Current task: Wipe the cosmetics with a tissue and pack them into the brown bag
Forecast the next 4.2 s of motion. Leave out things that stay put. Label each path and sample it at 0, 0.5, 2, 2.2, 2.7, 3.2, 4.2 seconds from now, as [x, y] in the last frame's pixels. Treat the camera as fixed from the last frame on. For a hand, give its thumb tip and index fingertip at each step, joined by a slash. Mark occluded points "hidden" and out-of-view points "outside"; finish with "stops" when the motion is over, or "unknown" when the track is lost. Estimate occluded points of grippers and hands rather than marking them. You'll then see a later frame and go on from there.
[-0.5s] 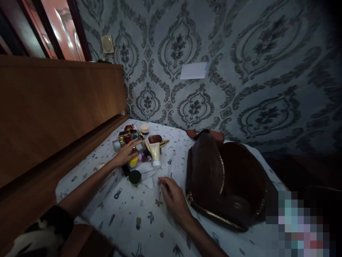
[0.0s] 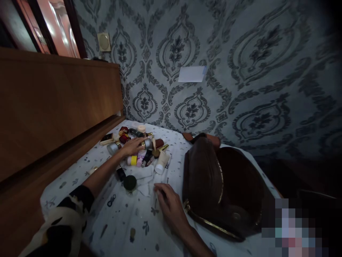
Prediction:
white tissue: [144, 178] [144, 178] [144, 178] [144, 178] [144, 178] [144, 178] [141, 168]
round dark green jar: [130, 183] [130, 183] [130, 183] [130, 183] [130, 183] [126, 166] hidden
small pale yellow jar: [94, 171] hidden hidden hidden [107, 154] [104, 152] [104, 152]
left hand: [144, 146]/[147, 138] [130, 153]/[135, 145] [115, 159]/[116, 149] [100, 168]/[103, 161] [110, 158]/[111, 148] [130, 172]/[134, 161] [138, 158]/[137, 160]

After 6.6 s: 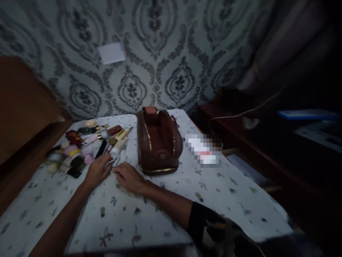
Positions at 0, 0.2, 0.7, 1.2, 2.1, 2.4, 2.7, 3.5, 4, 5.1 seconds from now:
white tissue: [111, 161] [110, 162] [108, 159] [108, 158] [98, 162] [93, 152] [93, 134] [80, 137] [50, 123] [79, 123]
left hand: [110, 163]/[112, 161] [108, 163]/[111, 161] [108, 165]/[111, 162] [107, 168]/[110, 164] [99, 164]/[101, 161] [91, 154]/[95, 151] [90, 135]/[96, 132] [75, 135]/[78, 131] [49, 120]/[51, 115] [76, 125]/[79, 122]
right hand: [116, 175]/[111, 176] [117, 169]/[112, 170] [118, 164]/[116, 164] [102, 158]/[104, 157] [102, 160]/[103, 159] stops

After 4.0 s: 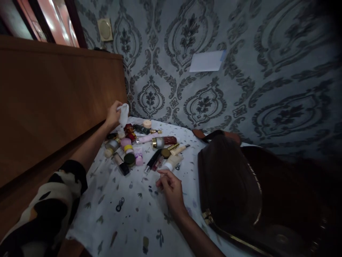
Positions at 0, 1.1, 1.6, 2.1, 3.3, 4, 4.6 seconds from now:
white tissue: [123, 114] [137, 120] [135, 119] [132, 119] [187, 186] [183, 212] [176, 201]
red jar with gold band: [128, 129] [128, 129] hidden hidden [169, 187] [172, 189] [174, 179]
left hand: [122, 110]/[125, 106] [134, 119]/[137, 118] unknown
right hand: [160, 174]/[156, 173] [161, 173]/[156, 174] [161, 173]/[157, 174] [161, 174]/[157, 173] [197, 203]/[182, 202] [191, 199]/[189, 202] [192, 193]/[185, 199]

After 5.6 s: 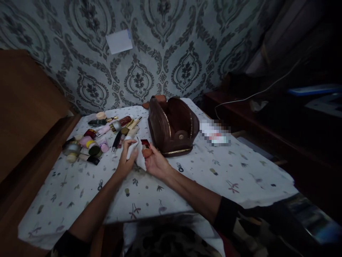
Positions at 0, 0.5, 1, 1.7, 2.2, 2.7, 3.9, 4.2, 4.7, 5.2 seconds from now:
white tissue: [137, 153] [134, 156] [133, 152] [127, 147] [134, 154] [130, 149] [130, 148] [131, 149] [131, 152] [134, 152]
left hand: [136, 148]/[135, 143] [133, 145]/[132, 146] [131, 143]/[133, 143] [124, 140]/[127, 142] [136, 146]/[138, 145] [136, 146]/[136, 141] [131, 141]/[136, 143] [133, 144]/[136, 142] [135, 145]/[137, 147] [138, 149]/[141, 139]

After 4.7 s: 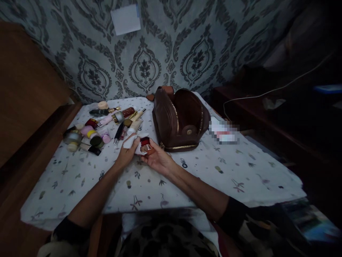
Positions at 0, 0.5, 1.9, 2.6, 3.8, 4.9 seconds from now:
white tissue: [134, 144] [138, 144] [143, 150] [135, 154] [145, 157] [147, 159]
red jar with gold band: [145, 145] [149, 142] [154, 143] [149, 146] [151, 142] [152, 142]
left hand: [140, 137]/[141, 140] [143, 142]/[146, 132] [144, 151]/[150, 138] [135, 152]/[139, 139] [143, 160]/[150, 148] [144, 161]/[153, 150]
right hand: [148, 138]/[144, 143] [155, 136]/[146, 136] [157, 135]/[146, 136] [152, 136]/[146, 140] [157, 134]/[146, 138] [156, 134]/[147, 139]

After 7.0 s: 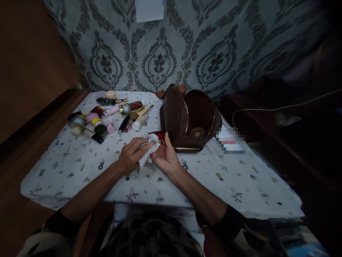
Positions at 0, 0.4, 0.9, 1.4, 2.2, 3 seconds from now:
white tissue: [149, 148] [143, 149] [147, 151] [146, 151] [140, 150] [137, 145]
red jar with gold band: [159, 138] [158, 140] [157, 137] [158, 138] [157, 137] [150, 137]
left hand: [146, 152]/[155, 142] [142, 149]/[150, 137] [147, 155]/[155, 143] [146, 154]/[155, 143] [144, 147]/[148, 140] [139, 142]/[142, 135]
right hand: [163, 131]/[152, 132] [160, 134]/[151, 135] [161, 132]/[154, 135] [163, 131]/[155, 134] [161, 135]/[154, 134] [154, 135]/[153, 134]

